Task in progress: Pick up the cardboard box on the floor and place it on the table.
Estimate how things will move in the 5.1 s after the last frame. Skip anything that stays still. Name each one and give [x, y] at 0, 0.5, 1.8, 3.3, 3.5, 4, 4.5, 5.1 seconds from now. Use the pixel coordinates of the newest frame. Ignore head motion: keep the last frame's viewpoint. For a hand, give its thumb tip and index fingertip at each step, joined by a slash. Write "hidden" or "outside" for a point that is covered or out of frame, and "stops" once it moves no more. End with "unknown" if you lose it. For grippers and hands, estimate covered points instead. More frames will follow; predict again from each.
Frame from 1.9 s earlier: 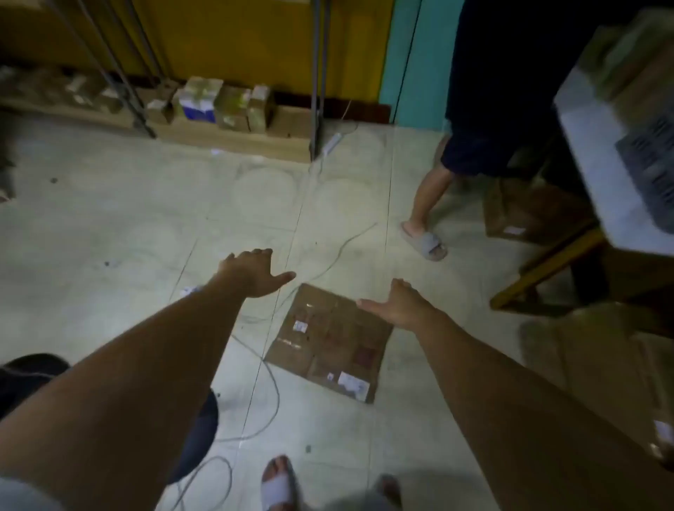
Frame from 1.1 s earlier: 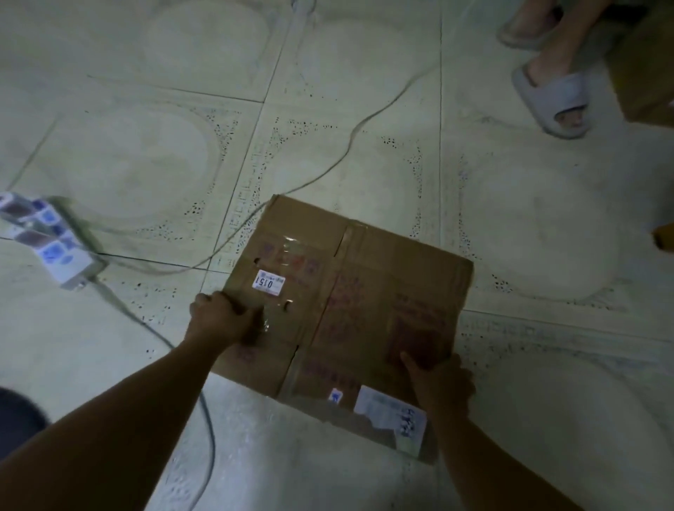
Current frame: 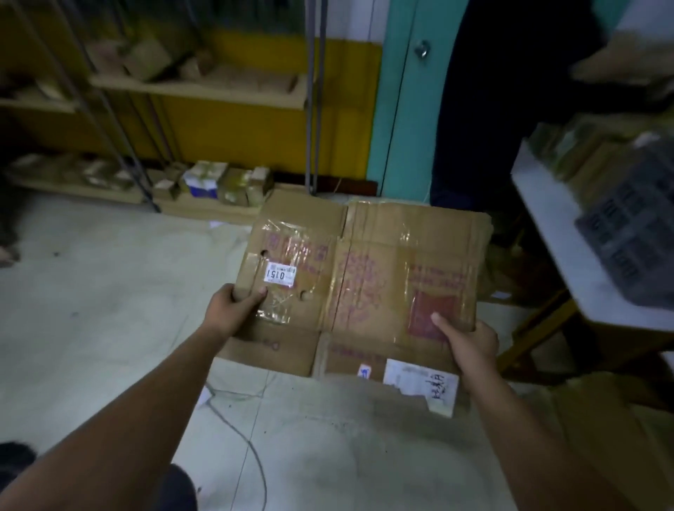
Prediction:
brown cardboard box with pink print and white labels: [356, 295] outside hidden hidden hidden hidden hidden hidden
left hand: [266, 291]/[251, 295] [435, 303]/[411, 292] unknown
right hand: [433, 315]/[447, 317] outside unknown

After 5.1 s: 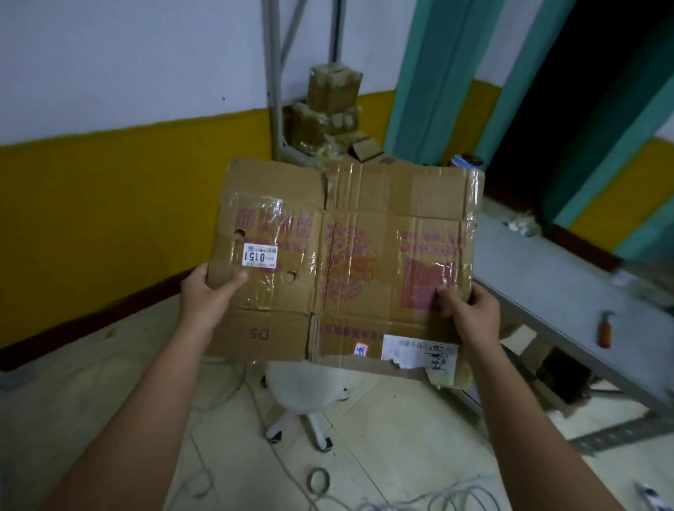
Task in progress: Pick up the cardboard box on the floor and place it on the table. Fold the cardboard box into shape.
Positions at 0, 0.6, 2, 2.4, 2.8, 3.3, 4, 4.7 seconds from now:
brown cardboard box with pink print and white labels: [345, 269] [445, 223] [504, 229] [499, 242] [495, 254] [493, 249] [485, 245] [483, 245]
yellow-green roll of packing tape: [451, 212] [451, 212] [451, 212] [451, 212] [452, 207] [443, 210] [448, 195] [481, 213]
left hand: [247, 274]/[234, 265] [381, 205]/[371, 197] [465, 200]/[459, 198] [467, 208]/[465, 207] [455, 213]/[459, 213] [440, 211]/[441, 208] [446, 202]/[444, 198] [469, 219]/[473, 212]
right hand: [443, 285]/[447, 282] [525, 248]/[527, 250] [562, 251]/[564, 255] [554, 272]/[563, 279] [550, 285]/[554, 283] [549, 281]/[554, 275] [536, 275]/[548, 271] [500, 234]/[514, 231]

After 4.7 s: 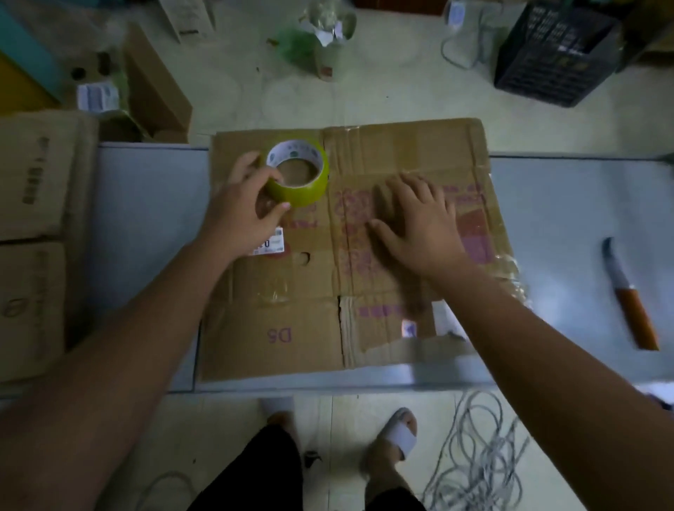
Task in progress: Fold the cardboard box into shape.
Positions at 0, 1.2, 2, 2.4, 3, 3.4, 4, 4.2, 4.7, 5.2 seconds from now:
brown cardboard box with pink print and white labels: [353, 248] [353, 248] [353, 248] [353, 248] [353, 248] [363, 257] [380, 269] [386, 267] [373, 244] [371, 197]
yellow-green roll of packing tape: [296, 172] [294, 188] [179, 232] [182, 231] [182, 262] stops
left hand: [285, 209]/[279, 185] [291, 206]/[285, 180] [187, 253]/[163, 231] [189, 251]/[170, 225] [208, 274]/[187, 243] [295, 389]/[308, 336] [305, 380]/[305, 313] [297, 370]/[309, 327] [223, 334]/[249, 338] [244, 312]/[259, 208]
right hand: [373, 222]/[391, 183] [353, 259]/[360, 229] [353, 335]/[365, 314] [360, 325]/[367, 307] [337, 363]/[357, 320] [352, 379]/[357, 333] [403, 395]/[407, 342] [382, 416]/[391, 356] [511, 311]/[590, 268] [468, 258]/[510, 220]

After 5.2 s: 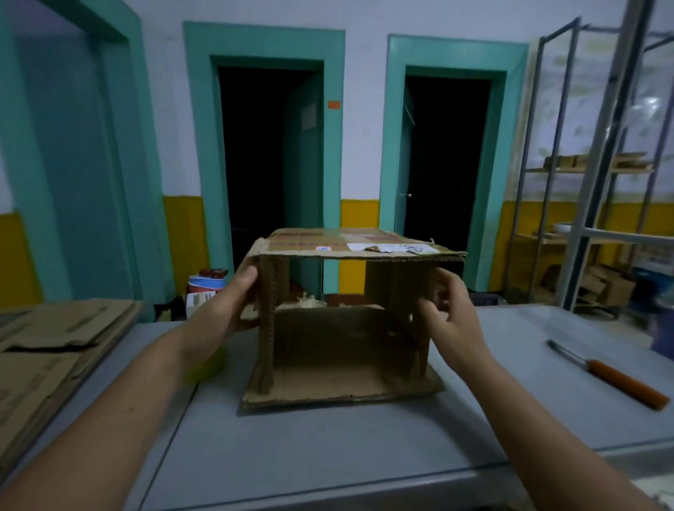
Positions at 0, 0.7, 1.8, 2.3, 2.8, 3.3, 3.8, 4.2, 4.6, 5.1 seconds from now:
brown cardboard box with pink print and white labels: [345, 314] [345, 316] [343, 306] [325, 277] [321, 274] [338, 263] [330, 209] [319, 274] [328, 280] [322, 284]
left hand: [262, 271]/[274, 249] [290, 302]/[260, 260] [286, 317]/[262, 239] [276, 311]/[243, 262] [269, 300]/[246, 243] [300, 301]/[273, 250] [258, 259]/[272, 262] [296, 279]/[267, 241] [302, 308]/[270, 259] [301, 321]/[251, 253]
right hand: [418, 301]/[429, 272] [391, 325]/[441, 277] [400, 385]/[426, 289] [404, 266]/[426, 244] [397, 268]/[416, 263] [376, 282]/[395, 243] [372, 289]/[381, 262] [360, 283]/[377, 252] [345, 300]/[384, 254] [341, 322]/[390, 263]

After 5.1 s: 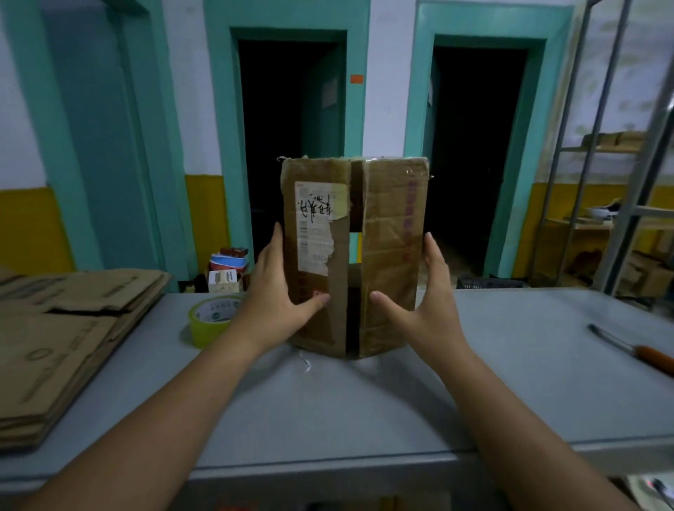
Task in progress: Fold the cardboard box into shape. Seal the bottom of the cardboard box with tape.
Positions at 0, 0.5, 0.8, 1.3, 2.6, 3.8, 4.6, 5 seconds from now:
yellow-green roll of packing tape: [219, 320] [219, 320] [225, 324] [238, 300] [320, 357] [325, 390] [328, 367] [328, 352]
left hand: [332, 294]/[280, 223] [250, 346]/[239, 300] [237, 346]/[240, 316] [234, 353]/[238, 327] [324, 321]/[305, 362] [330, 331]/[325, 360] [365, 199]/[349, 141] [379, 192]/[352, 153]
right hand: [373, 296]/[427, 236] [270, 367]/[270, 301] [244, 348]/[249, 298] [255, 311]/[267, 257] [435, 249]/[415, 255] [381, 9]/[388, 14] outside [355, 3]/[360, 9]

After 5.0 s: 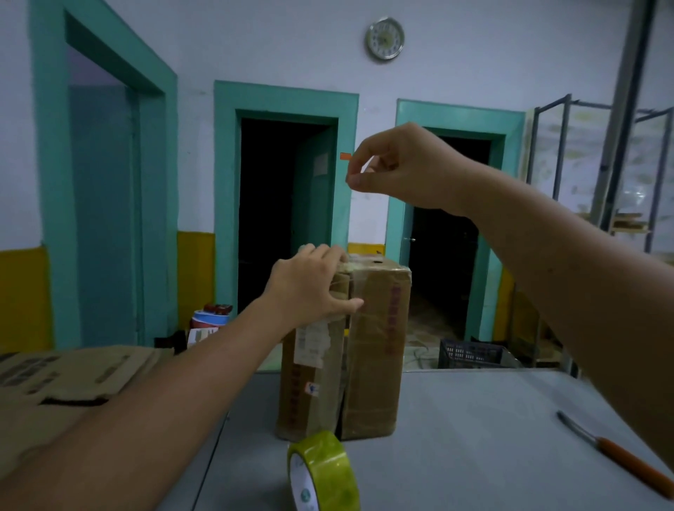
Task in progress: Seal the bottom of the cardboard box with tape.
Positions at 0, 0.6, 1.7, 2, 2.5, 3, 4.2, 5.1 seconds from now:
brown cardboard box with pink print and white labels: [343, 348] [341, 347] [310, 304] [322, 294] [321, 277] [312, 295] [330, 291] [322, 301]
yellow-green roll of packing tape: [322, 475] [329, 471] [308, 438] [310, 441] [323, 433] stops
left hand: [365, 300]/[343, 262] [361, 302]/[340, 257] [347, 241]/[328, 208] [352, 232]/[330, 194] [343, 236]/[327, 180] [331, 241]/[311, 201] [232, 308]/[237, 292] [342, 247]/[347, 196]
right hand: [349, 183]/[353, 184] [356, 183]/[359, 185] [327, 181]/[328, 183] [328, 177]/[330, 180] [321, 184]/[342, 160] [334, 232]/[337, 194] [369, 231]/[366, 193] [357, 232]/[352, 198]

